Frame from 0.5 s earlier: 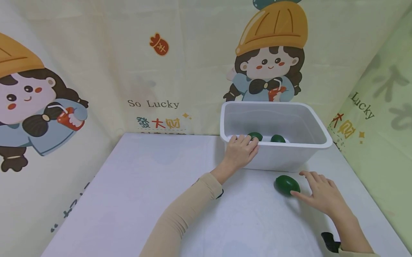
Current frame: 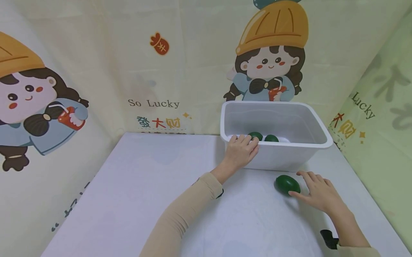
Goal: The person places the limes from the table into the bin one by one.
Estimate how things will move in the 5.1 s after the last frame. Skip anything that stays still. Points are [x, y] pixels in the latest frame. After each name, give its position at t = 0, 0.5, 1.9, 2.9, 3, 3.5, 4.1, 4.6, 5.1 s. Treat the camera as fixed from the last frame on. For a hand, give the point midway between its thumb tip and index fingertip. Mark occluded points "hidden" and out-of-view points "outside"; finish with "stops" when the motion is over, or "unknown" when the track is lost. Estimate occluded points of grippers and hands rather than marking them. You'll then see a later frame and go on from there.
green lime: [287, 186] [287, 186] [288, 185] [287, 185] [287, 185] [287, 183] [289, 180] [292, 177] [296, 174]

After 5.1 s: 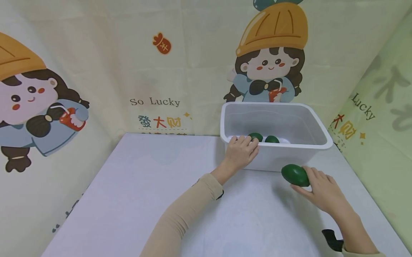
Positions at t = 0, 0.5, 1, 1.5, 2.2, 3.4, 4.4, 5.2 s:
green lime: [295, 175] [299, 171] [302, 167] [303, 163] [308, 154] [306, 137] [299, 129] [296, 129]
right hand: [299, 179] [303, 175] [306, 170] [307, 165] [312, 158] [310, 140] [303, 130] [300, 130]

